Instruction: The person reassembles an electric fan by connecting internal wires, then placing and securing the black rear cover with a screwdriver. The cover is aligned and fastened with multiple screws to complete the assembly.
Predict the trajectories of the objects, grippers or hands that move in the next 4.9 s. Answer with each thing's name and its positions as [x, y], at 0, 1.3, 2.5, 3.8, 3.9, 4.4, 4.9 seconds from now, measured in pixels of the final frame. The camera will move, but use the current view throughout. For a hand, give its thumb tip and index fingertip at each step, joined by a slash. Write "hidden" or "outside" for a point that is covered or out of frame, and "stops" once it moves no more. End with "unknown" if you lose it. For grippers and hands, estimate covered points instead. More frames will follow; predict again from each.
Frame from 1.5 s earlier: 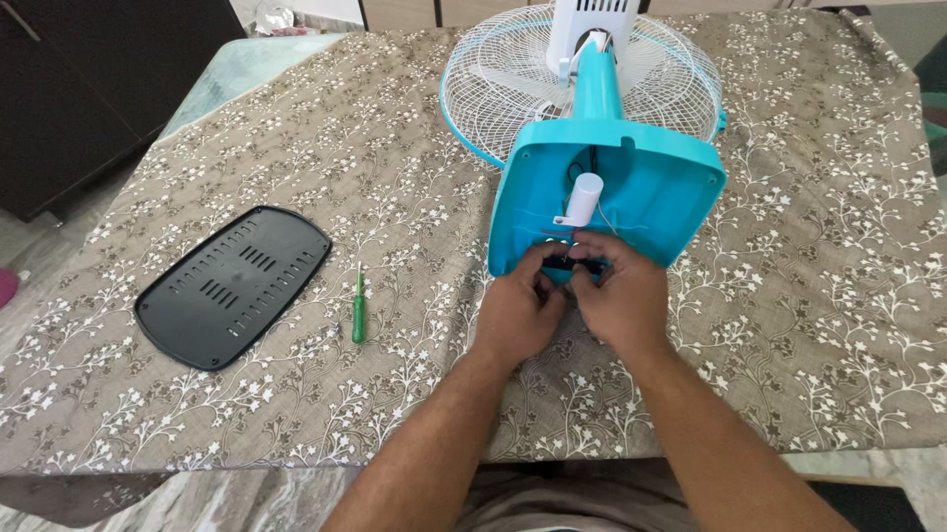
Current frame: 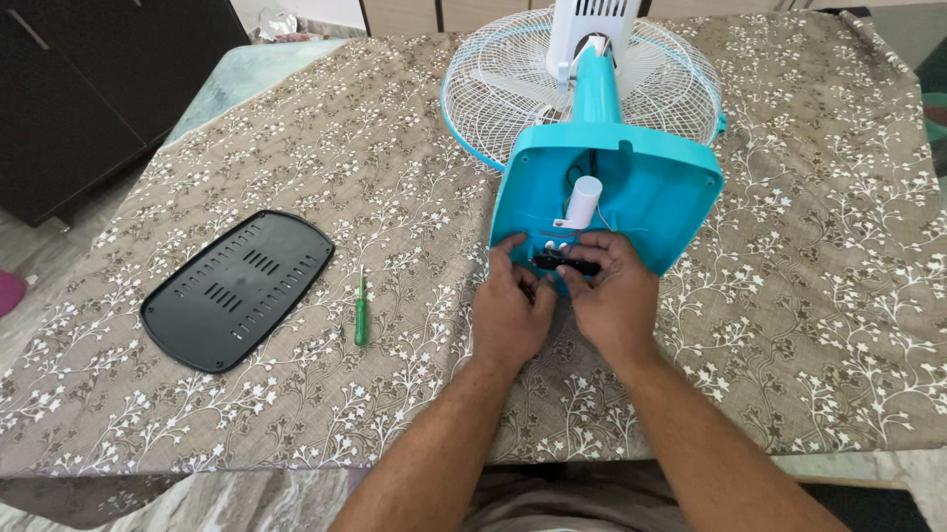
left hand: [548, 282]/[515, 239] [555, 249]/[548, 242] [579, 284]/[569, 276] [575, 298]/[573, 293] [574, 297]/[570, 292] [557, 286]/[547, 269] [559, 295]/[544, 246]
right hand: [561, 270]/[583, 243] [590, 302]/[593, 298] [594, 287]/[586, 275] [585, 274]/[584, 268] [582, 271]/[583, 265] [583, 264]/[587, 259] [569, 258]/[571, 255]

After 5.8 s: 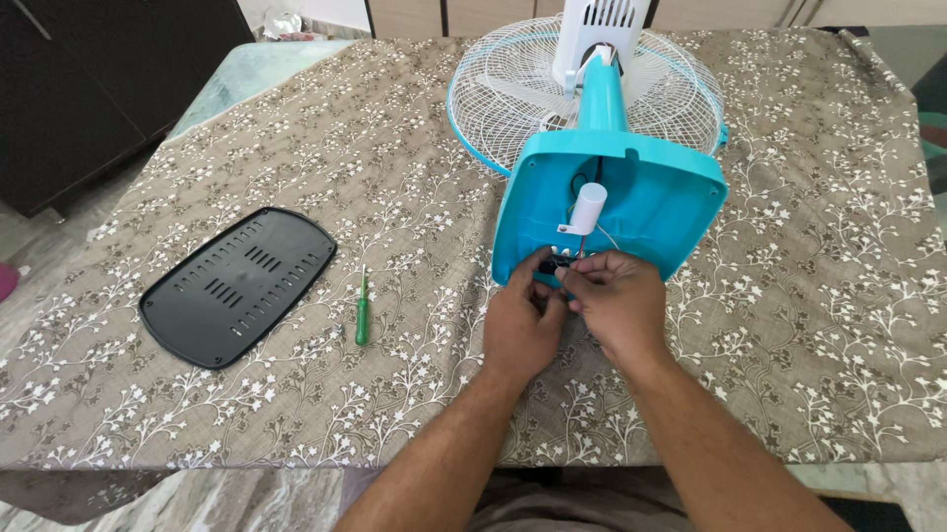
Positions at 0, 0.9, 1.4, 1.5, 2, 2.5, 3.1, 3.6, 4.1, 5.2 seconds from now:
left hand: [557, 296]/[546, 251] [558, 296]/[547, 252] [557, 295]/[547, 251] [558, 294]/[547, 252] [536, 278]/[545, 251] [537, 267]/[545, 253] [542, 270]/[553, 254] [542, 283]/[552, 262] [536, 301]/[549, 269] [544, 312]/[548, 291]
right hand: [560, 271]/[570, 272] [562, 271]/[572, 271] [563, 271]/[573, 272] [563, 270]/[572, 271] [560, 268]/[572, 272] [559, 272]/[572, 269] [561, 267]/[570, 269] [562, 272]/[570, 270] [566, 284]/[569, 273] [573, 313]/[581, 307]

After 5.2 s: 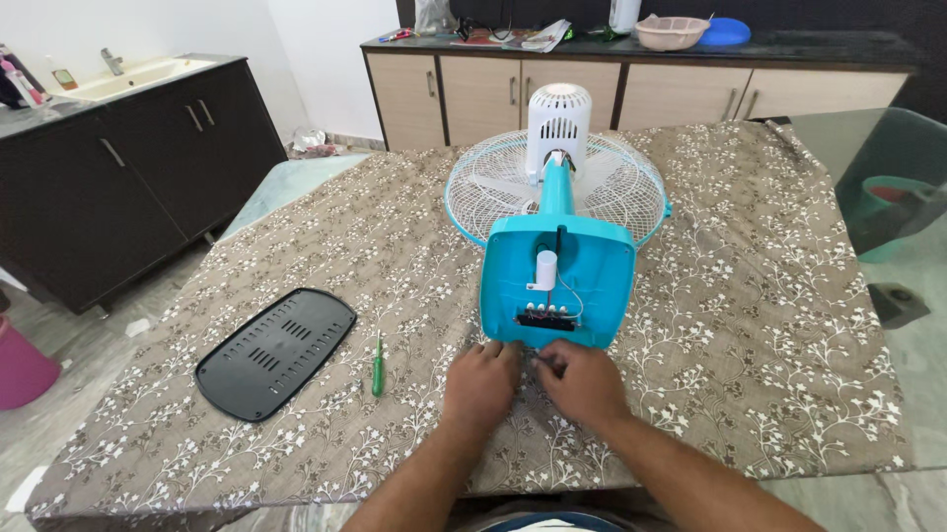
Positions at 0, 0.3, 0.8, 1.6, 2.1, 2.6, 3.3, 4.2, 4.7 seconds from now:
black vented base cover: [275, 353] [275, 353] [275, 353] [275, 353] [253, 361] [267, 322] [508, 346] [537, 307] [546, 303]
left hand: [512, 364]/[515, 347] [514, 325]/[512, 305] [518, 327]/[520, 321] [409, 363]/[401, 354] [282, 401]/[276, 396] [214, 364]/[218, 372] [419, 369]/[438, 369] [471, 339]/[461, 338] [477, 332]/[467, 337]
right hand: [535, 363]/[543, 358] [531, 360]/[541, 363] [537, 360]/[541, 363] [519, 386]/[531, 381] [517, 386]/[529, 382] [515, 391]/[528, 384] [553, 380]/[546, 359] [586, 358]/[606, 351] [586, 355]/[597, 330]

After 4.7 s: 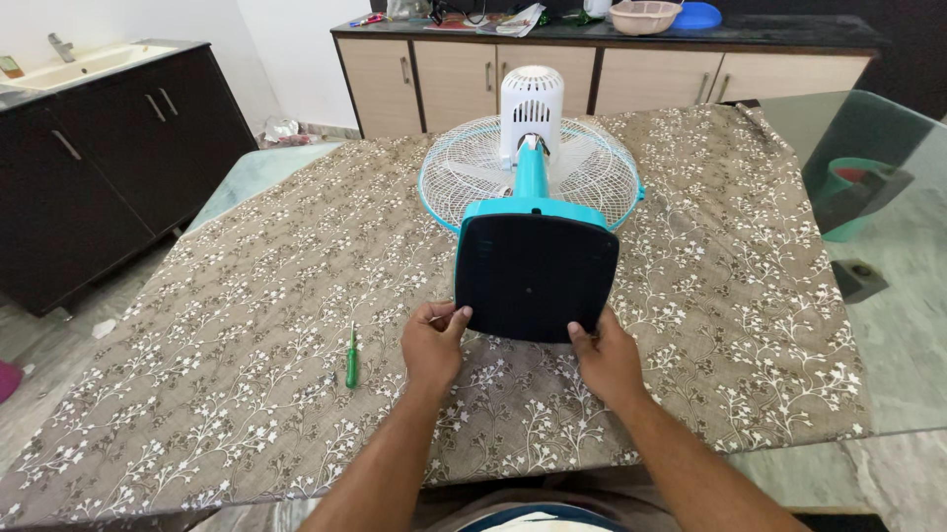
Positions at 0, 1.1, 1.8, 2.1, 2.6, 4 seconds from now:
left hand: [466, 308]/[456, 313] [473, 235]/[469, 209] [481, 229]/[478, 202] [480, 220]/[481, 207] [494, 266]/[484, 251] [487, 223]/[483, 199]
right hand: [573, 328]/[584, 304] [610, 248]/[598, 222] [609, 238]/[600, 211] [605, 236]/[603, 213] [580, 277]/[584, 265] [608, 235]/[592, 223]

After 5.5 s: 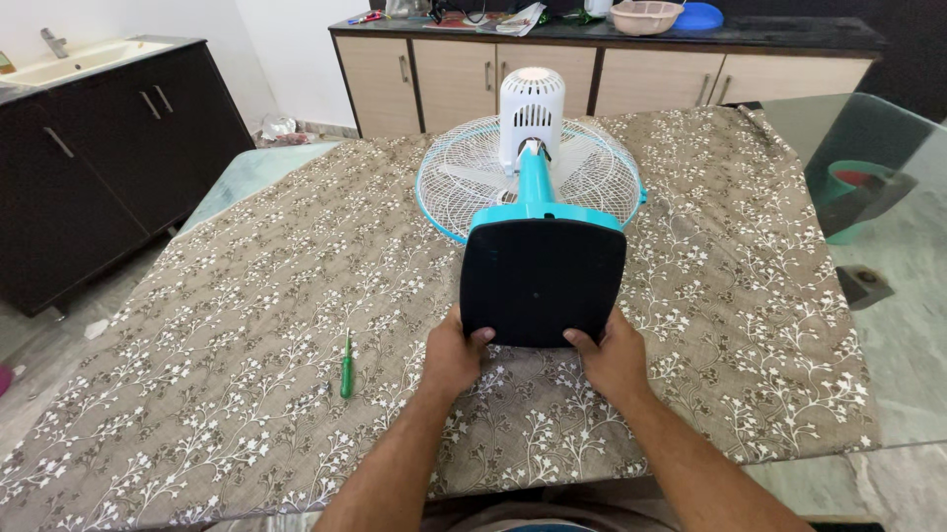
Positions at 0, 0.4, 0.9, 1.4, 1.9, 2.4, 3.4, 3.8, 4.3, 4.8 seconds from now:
black vented base cover: [542, 282] [541, 285] [541, 285] [539, 284] [539, 283] [537, 286] [536, 252] [537, 254] [536, 266] [543, 288]
turquoise and white table fan: [537, 205] [535, 210] [536, 208] [535, 208] [535, 207] [535, 210] [533, 160] [533, 161] [533, 181] [540, 212]
left hand: [492, 330]/[481, 314] [493, 272]/[480, 253] [539, 231]/[504, 211] [519, 247]/[489, 212] [504, 290]/[477, 271] [494, 332]/[482, 312] [527, 324]/[530, 319] [530, 325]/[532, 317] [488, 319]/[491, 305] [484, 311]/[484, 297]
right hand: [569, 334]/[587, 314] [576, 278]/[594, 255] [547, 237]/[569, 216] [556, 253]/[581, 221] [555, 296]/[575, 272] [550, 332]/[572, 309] [543, 325]/[547, 309] [539, 330]/[543, 316] [564, 325]/[568, 307] [581, 306]/[596, 288]

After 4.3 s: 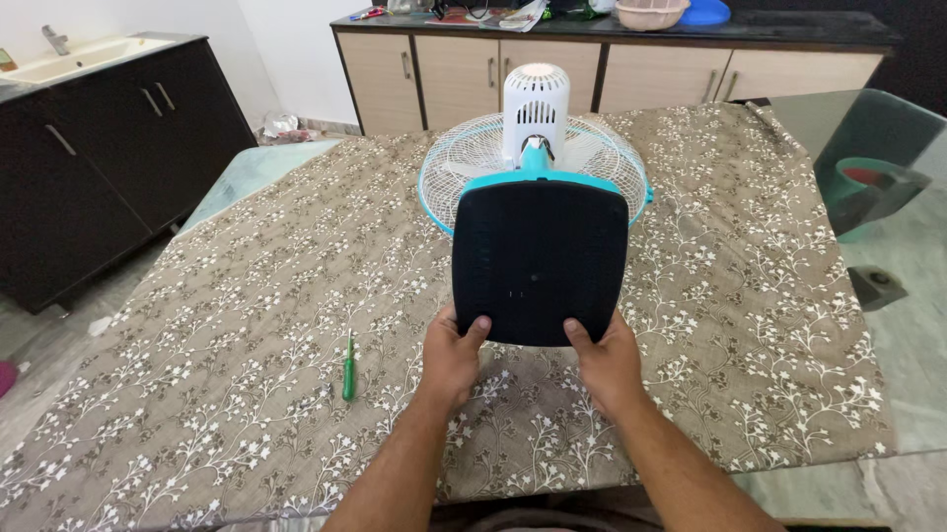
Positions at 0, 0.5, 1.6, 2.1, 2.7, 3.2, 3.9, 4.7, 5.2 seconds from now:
black vented base cover: [539, 263] [546, 286] stops
turquoise and white table fan: [536, 176] [543, 208] stops
small metal screw: hidden hidden hidden hidden hidden hidden [296, 396] [474, 337] hidden
left hand: [490, 317]/[493, 304] [486, 309]/[486, 295] [517, 228]/[488, 204] [499, 252]/[467, 220] [495, 339]/[479, 312] [320, 384]/[312, 370] [302, 390]/[293, 398] [473, 337]/[467, 339] [468, 346]/[466, 346]
right hand: [567, 324]/[572, 305] [585, 305]/[600, 286] [560, 226]/[577, 209] [567, 254]/[596, 216] [566, 329]/[602, 305] [534, 353]/[549, 362] [519, 373]/[536, 371] stops

